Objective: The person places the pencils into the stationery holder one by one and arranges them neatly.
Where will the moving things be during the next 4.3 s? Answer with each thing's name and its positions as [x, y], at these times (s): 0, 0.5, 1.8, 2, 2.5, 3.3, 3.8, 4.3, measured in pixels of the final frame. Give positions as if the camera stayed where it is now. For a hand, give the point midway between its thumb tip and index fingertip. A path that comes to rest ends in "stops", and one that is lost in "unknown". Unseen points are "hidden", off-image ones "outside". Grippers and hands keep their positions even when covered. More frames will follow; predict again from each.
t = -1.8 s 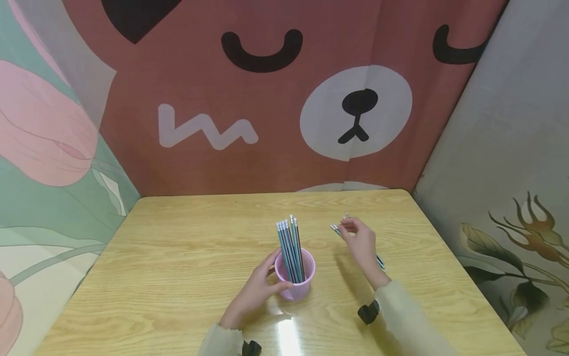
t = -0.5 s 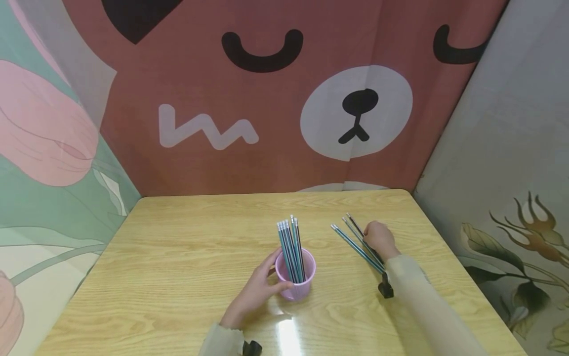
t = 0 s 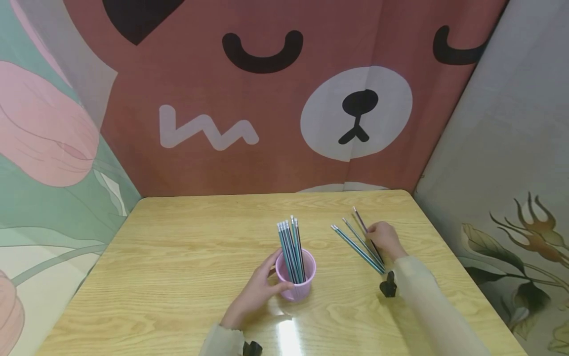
dark purple striped pencil: [368, 235] [372, 230] [361, 213] [353, 211] [333, 214] [314, 237] [312, 239] [310, 250]
right hand: [370, 236] [373, 230] [362, 215] [353, 215] [333, 219] [313, 237] stops

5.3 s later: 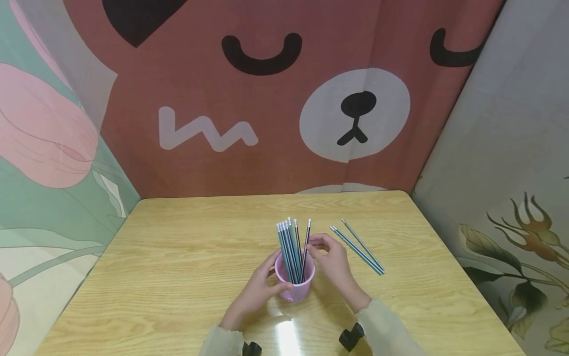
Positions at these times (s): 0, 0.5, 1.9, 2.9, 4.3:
gray-green striped pencil: [362, 244] hidden [362, 238] [344, 216] [305, 246]
right hand: [311, 244] [347, 228] [363, 236] [345, 213] [307, 245]

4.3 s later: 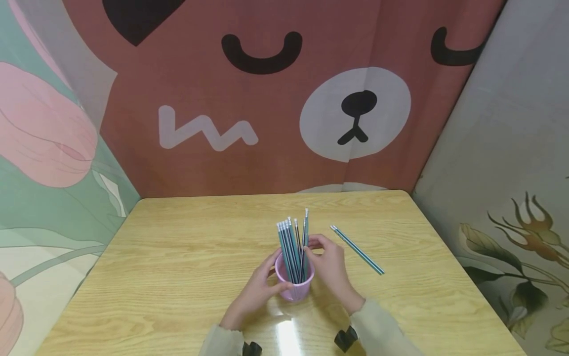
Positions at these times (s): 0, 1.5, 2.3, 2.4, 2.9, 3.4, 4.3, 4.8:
teal pencil: [358, 248] [358, 248] [359, 251] [359, 251] [359, 249] [359, 235] [341, 221] [319, 238]
right hand: [307, 245] [355, 239] [356, 250] [357, 251] [357, 248] [358, 231] [342, 222] [321, 237]

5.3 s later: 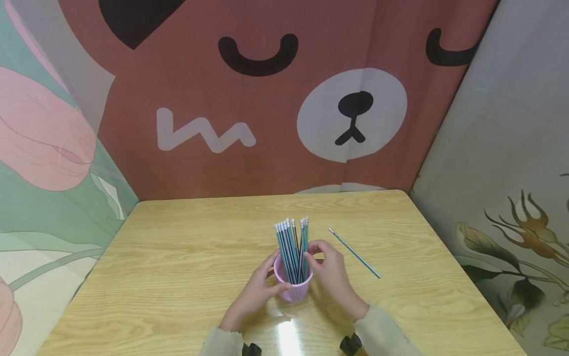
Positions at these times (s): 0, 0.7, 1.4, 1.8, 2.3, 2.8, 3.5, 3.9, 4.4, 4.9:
blue-teal striped pencil: [355, 253] [355, 253] [355, 253] [355, 250] [357, 247] [346, 233] [335, 214] [318, 232] [311, 243] [308, 250]
right hand: [308, 252] [312, 250] [362, 253] [361, 254] [362, 250] [349, 236] [333, 222] [317, 237] [311, 249] [309, 257]

